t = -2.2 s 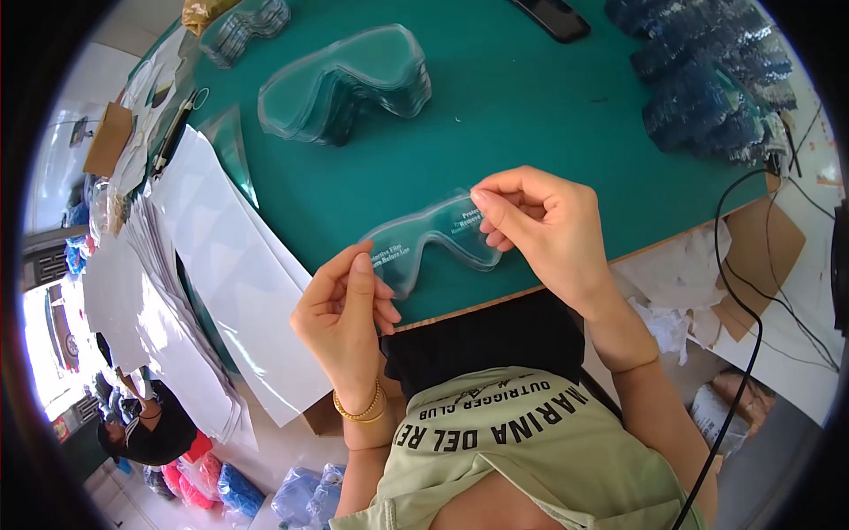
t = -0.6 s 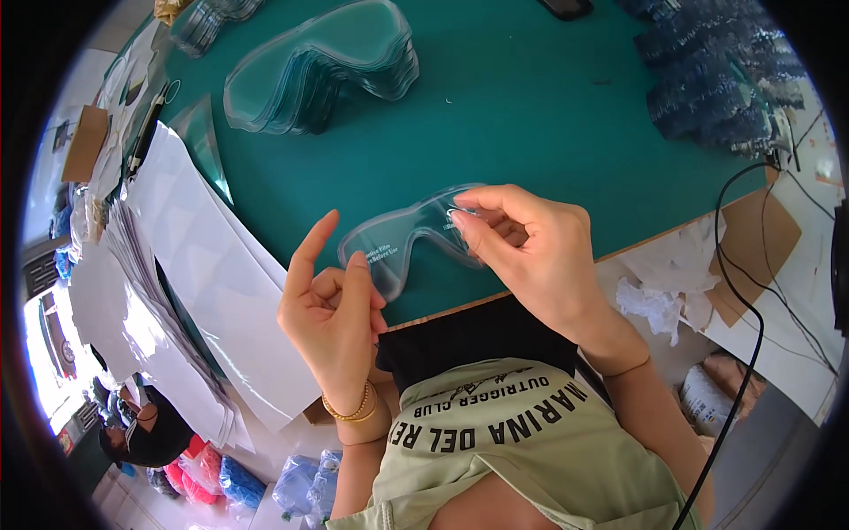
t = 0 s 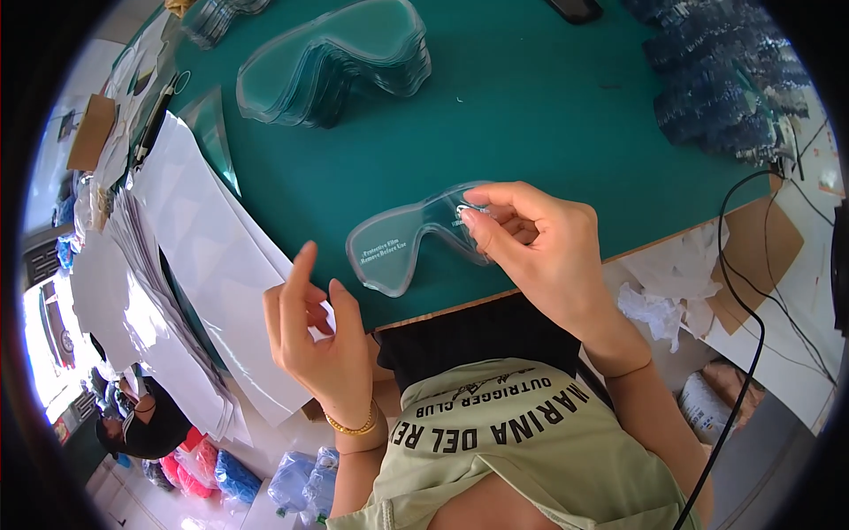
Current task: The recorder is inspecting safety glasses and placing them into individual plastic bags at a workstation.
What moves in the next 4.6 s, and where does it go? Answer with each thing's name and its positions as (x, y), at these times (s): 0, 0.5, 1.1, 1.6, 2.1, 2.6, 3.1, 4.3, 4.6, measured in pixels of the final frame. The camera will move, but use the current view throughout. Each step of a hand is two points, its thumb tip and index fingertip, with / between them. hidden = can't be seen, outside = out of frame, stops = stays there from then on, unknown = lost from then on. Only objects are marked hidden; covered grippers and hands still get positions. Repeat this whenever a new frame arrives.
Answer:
glossy white backing sheet: (215, 278) (215, 278) (215, 278) (215, 278) (215, 278) (215, 278) (215, 278) (238, 288) (243, 328)
clear goggle lens: (325, 41) (325, 41) (325, 41) (325, 41) (325, 41) (325, 41) (325, 55) (427, 220) (427, 220)
left hand: (341, 287)/(322, 251) (395, 296)/(397, 259) (430, 310)/(423, 270) (412, 276)/(390, 235) (492, 304)/(507, 257) (424, 300)/(374, 243) (368, 361)/(363, 347) (280, 390)/(295, 403) (266, 397)/(291, 386)
right hand: (473, 219)/(473, 197) (482, 204)/(475, 196) (483, 205)/(472, 197) (483, 201)/(473, 192) (575, 149)/(564, 125) (529, 260)/(531, 216) (356, 52)/(340, 32) (365, 378)/(312, 348) (360, 394)/(316, 389)

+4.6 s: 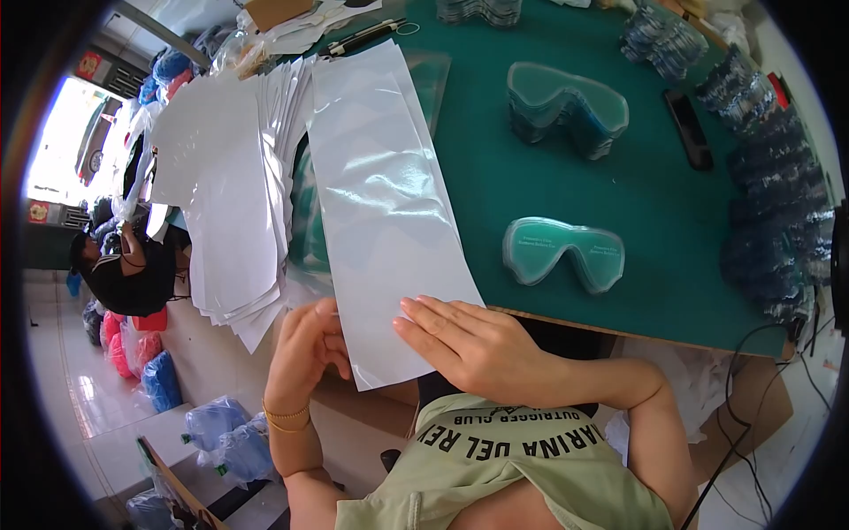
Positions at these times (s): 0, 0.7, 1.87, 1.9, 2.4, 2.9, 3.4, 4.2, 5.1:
clear printed protective film: hidden hidden (514, 129) (561, 122) (520, 274) (571, 260) (563, 244) stops
glossy white backing sheet: (387, 225) (395, 184) (376, 229) (379, 224) (376, 197) stops
left hand: (333, 304)/(361, 311) (387, 271)/(372, 283) (331, 260)/(336, 254) (331, 258)/(335, 250) (567, 338)/(532, 215) (515, 244)/(554, 204) (526, 229)/(529, 218) (535, 236)/(523, 202) (517, 245)/(495, 190)
right hand: (442, 346)/(413, 317) (385, 264)/(403, 254) (588, 114)/(544, 109) (646, 119)/(594, 98) (536, 321)/(549, 302) (606, 284)/(617, 215) (617, 242)/(610, 239) (603, 246)/(603, 239) (595, 252)/(598, 241)

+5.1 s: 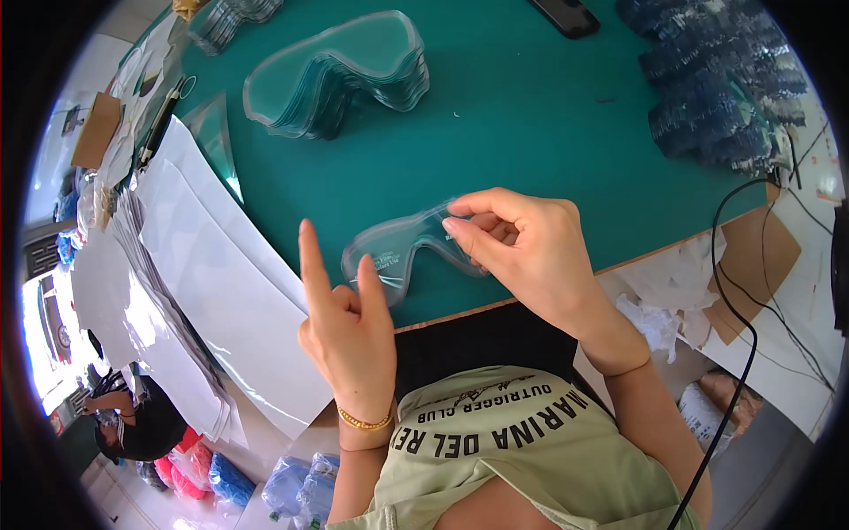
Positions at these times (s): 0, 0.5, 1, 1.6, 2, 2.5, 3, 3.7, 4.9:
clear printed protective film: hidden hidden hidden hidden hidden hidden hidden outside (380, 289)
glossy white backing sheet: (219, 298) (219, 298) (219, 298) (219, 298) (247, 307) (266, 335) (269, 332) (245, 319) (217, 311)
clear goggle lens: (329, 52) (329, 52) (329, 52) (323, 70) (390, 204) (383, 291) stops
left hand: (364, 271)/(307, 231) (386, 328)/(377, 314) (475, 297)/(486, 238) (204, 339)/(179, 325) (208, 316)/(186, 302) (229, 330)/(226, 327) (236, 323)/(225, 333) (203, 337)/(197, 331) (305, 321)/(334, 262)
right hand: (457, 229)/(459, 210) (458, 226)/(459, 210) (532, 137)/(513, 130) (333, 44)/(336, 26) (429, 199)/(412, 164) (233, 330)/(241, 306) (222, 334)/(228, 311) outside (430, 252)/(427, 240)

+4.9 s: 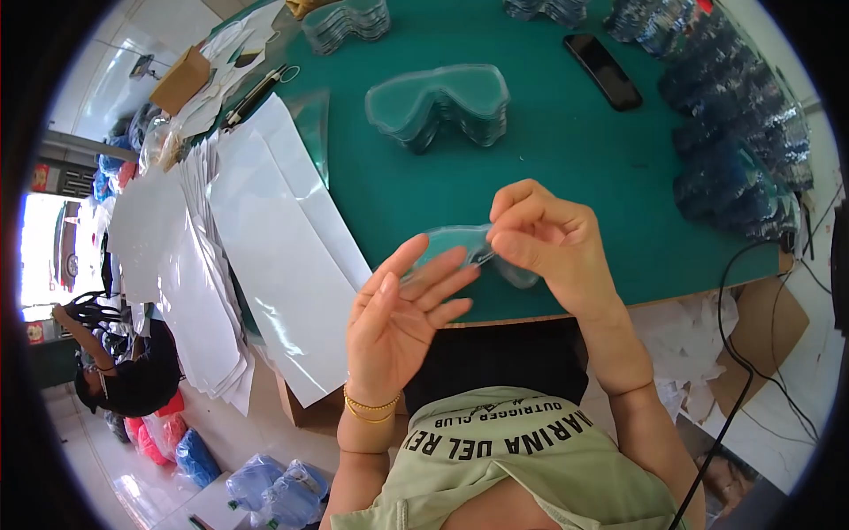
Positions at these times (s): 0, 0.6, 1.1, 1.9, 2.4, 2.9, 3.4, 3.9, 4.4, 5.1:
clear printed protective film: (454, 262) (478, 245) (480, 242) (478, 241) (478, 242) (476, 242) (478, 244) (478, 240) (475, 245) hidden
glossy white backing sheet: (279, 272) (279, 272) (279, 272) (279, 272) (279, 272) (279, 272) (279, 272) (279, 272) (279, 272) (296, 264)
clear goggle lens: (436, 89) (436, 89) (436, 89) (436, 89) (436, 89) (436, 89) (436, 89) (436, 89) (425, 93) (458, 207)
left hand: (381, 278)/(420, 236) (419, 261)/(424, 245) (424, 253)/(412, 224) (427, 254)/(404, 217) (402, 298)/(387, 260) (447, 314)/(447, 288) (451, 300)/(448, 259) (493, 292)/(487, 243) (463, 343)/(471, 313) (240, 239)/(212, 230)
right hand: (500, 240)/(498, 233) (522, 233)/(520, 223) (522, 236)/(520, 222) (516, 244)/(518, 227) (518, 242)/(520, 225) (518, 241)/(519, 224) (521, 242)/(519, 226) (534, 237)/(528, 221) (452, 93)/(443, 76) (492, 205)/(475, 173)

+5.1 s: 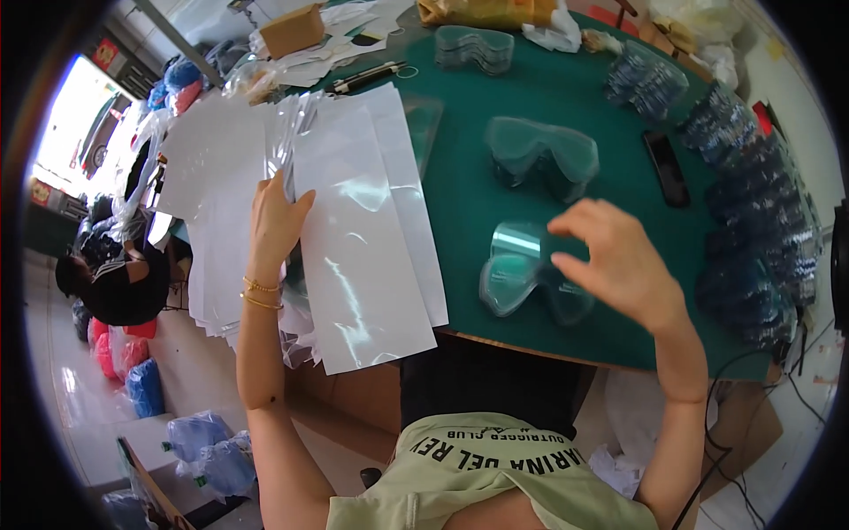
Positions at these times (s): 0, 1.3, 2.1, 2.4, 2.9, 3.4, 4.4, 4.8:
clear printed protective film: hidden hidden (474, 321) (532, 323) (548, 292) (547, 284) stops
glossy white backing sheet: (356, 245) (398, 256) (382, 235) stops
clear goggle lens: (537, 249) (541, 285) (541, 285) (541, 285) hidden hidden hidden hidden
left hand: (316, 198)/(289, 179) (375, 234)/(366, 230) (505, 364)/(497, 276) (477, 311)/(511, 290) (498, 280)/(501, 276) (508, 277)/(505, 251) (509, 280)/(501, 245) (498, 281)/(486, 241)
right hand: (569, 256)/(565, 227) (394, 206)/(401, 204) (488, 367)/(489, 335) (555, 345)/(556, 299) (598, 296)/(592, 289) (585, 297)/(585, 286) stops

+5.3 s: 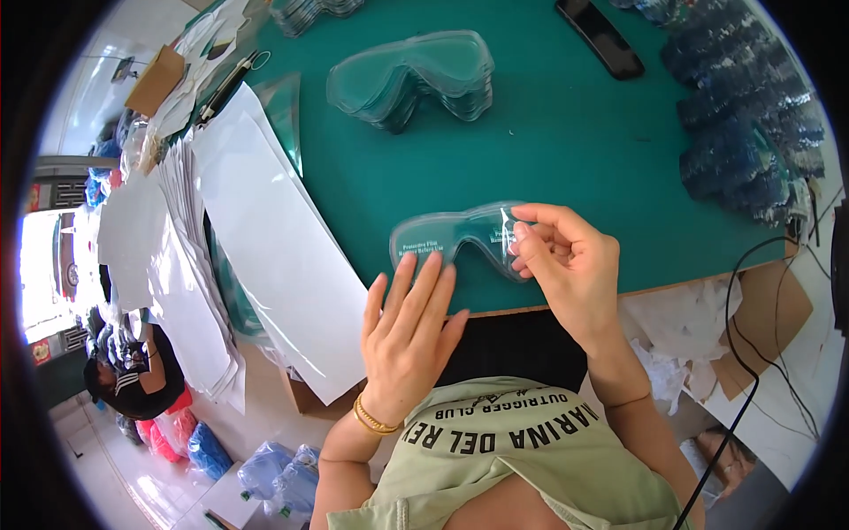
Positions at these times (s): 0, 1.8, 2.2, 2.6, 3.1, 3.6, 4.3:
clear printed protective film: hidden hidden hidden hidden hidden (613, 51) (458, 244)
glossy white backing sheet: (279, 245) (298, 234) (262, 272) (265, 435) (258, 392) (165, 341) (145, 358)
clear goggle lens: (407, 62) (454, 227) (460, 239) stops
left hand: (451, 312)/(449, 272) (231, 194)/(223, 205) (201, 208)/(210, 202) (265, 327)/(247, 326) (274, 294)/(272, 283) (142, 298)/(152, 290) (389, 349)/(345, 224)
right hand: (521, 231)/(517, 213) (470, 227)/(465, 191) (310, 220)/(303, 179) (263, 321)/(259, 284) (283, 255)/(280, 247) (732, 50)/outside (502, 270)/(511, 262)

